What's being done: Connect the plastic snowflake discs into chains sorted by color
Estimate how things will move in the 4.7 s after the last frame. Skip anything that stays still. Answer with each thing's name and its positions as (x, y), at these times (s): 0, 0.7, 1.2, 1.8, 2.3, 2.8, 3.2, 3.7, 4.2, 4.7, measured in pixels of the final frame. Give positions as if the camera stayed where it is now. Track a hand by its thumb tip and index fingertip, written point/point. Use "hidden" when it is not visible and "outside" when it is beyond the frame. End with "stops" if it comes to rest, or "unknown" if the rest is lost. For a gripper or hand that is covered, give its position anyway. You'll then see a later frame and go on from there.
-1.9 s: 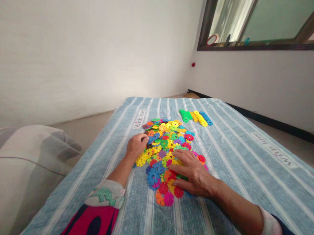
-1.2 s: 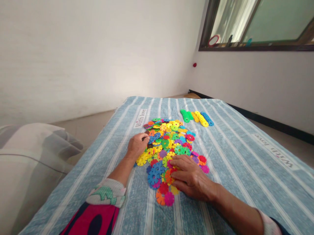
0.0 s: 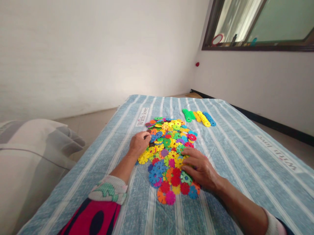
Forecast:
yellow snowflake disc: (180, 169) (180, 164) (199, 140) (207, 123) stops
right hand: (183, 165)/(182, 168) (181, 164)/(182, 165) (202, 141)/(201, 143) (210, 123)/(209, 125) (208, 122)/(206, 123) (203, 119)/(201, 119) (200, 119)/(199, 122) (202, 117)/(200, 119) (191, 138)/(191, 142) (193, 139)/(191, 141)

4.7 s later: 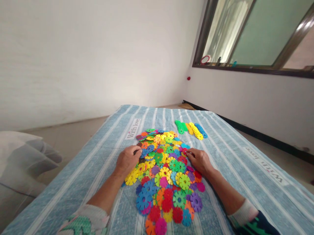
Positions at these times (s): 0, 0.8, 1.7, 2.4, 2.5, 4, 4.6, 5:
right hand: (187, 153)/(185, 155) (188, 154)/(186, 154) (186, 165)/(186, 168) (185, 180)/(183, 178) (184, 181)/(184, 180) (177, 176)/(183, 176) (176, 173)/(175, 177) (173, 176)/(174, 178)

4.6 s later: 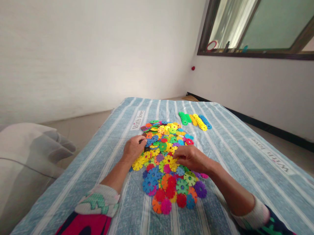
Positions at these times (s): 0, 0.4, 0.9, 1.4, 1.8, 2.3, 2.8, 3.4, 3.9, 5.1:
yellow snowflake disc: (174, 164) (174, 164) (174, 162) (183, 148) (209, 127) (203, 127) (204, 129) (203, 128) (204, 129) (206, 129)
right hand: (179, 161)/(177, 164) (176, 163)/(176, 165) (176, 166)/(171, 163) (182, 150)/(186, 152) (210, 127)/(211, 129) (207, 127)/(202, 125) (204, 132)/(203, 126) (203, 132)/(203, 125) (204, 132)/(204, 124) (191, 151)/(189, 151)

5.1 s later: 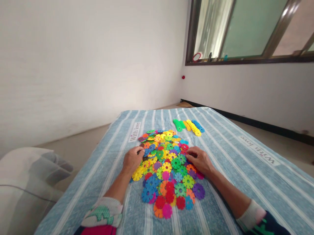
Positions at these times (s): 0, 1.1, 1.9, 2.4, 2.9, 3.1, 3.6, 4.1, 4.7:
green snowflake disc: (182, 159) (183, 158) (189, 158) (193, 157) (195, 155) (196, 155) hidden hidden hidden
yellow snowflake disc: hidden (173, 161) (173, 161) (173, 161) (173, 161) (173, 161) (173, 161) (174, 163) (175, 169)
left hand: (143, 150)/(145, 152) (143, 151)/(145, 152) (145, 151)/(147, 152) (145, 151)/(147, 152) (145, 151)/(147, 152) (145, 151)/(146, 152) (146, 151)/(148, 152) (149, 151)/(151, 153) (149, 152)/(152, 154)
right hand: (187, 155)/(185, 155) (185, 159)/(183, 156) (191, 156)/(186, 153) (189, 159)/(185, 155) (192, 155)/(188, 152) (193, 155)/(188, 153) (183, 161)/(179, 162) (175, 166)/(174, 161) (176, 169)/(178, 171)

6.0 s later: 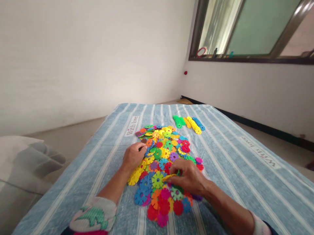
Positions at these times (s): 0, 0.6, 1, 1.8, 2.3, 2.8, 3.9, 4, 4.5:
yellow snowflake disc: (169, 178) (202, 132) (200, 132) stops
left hand: (146, 147)/(148, 148) (145, 146)/(147, 148) (145, 146)/(146, 148) (145, 146)/(147, 148) (146, 147)/(149, 148) (146, 147)/(149, 149) (154, 154)/(153, 147) (153, 151)/(152, 148) (150, 146)/(151, 148)
right hand: (167, 179)/(173, 180) (203, 132)/(204, 133) (200, 132)/(199, 129) (201, 136)/(201, 133) (177, 157)/(174, 156) (164, 175)/(164, 175) (156, 178)/(154, 179) (157, 176)/(156, 179) (158, 176)/(159, 180)

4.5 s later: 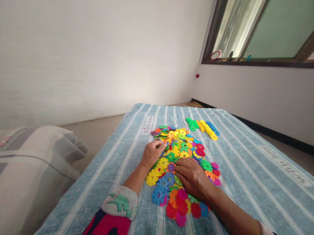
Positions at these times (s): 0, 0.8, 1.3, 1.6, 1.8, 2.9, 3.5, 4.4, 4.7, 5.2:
yellow snowflake disc: hidden hidden hidden hidden (164, 163) (163, 167) (164, 167) (170, 166) (170, 164) (173, 155)
right hand: (176, 173)/(176, 178) (188, 159)/(186, 160) (184, 158)/(185, 157) (184, 158)/(184, 154) (184, 158)/(185, 156) (166, 167)/(167, 170) (168, 168)/(165, 167) (171, 167)/(167, 162) (172, 167)/(171, 167) (174, 158)/(175, 159)

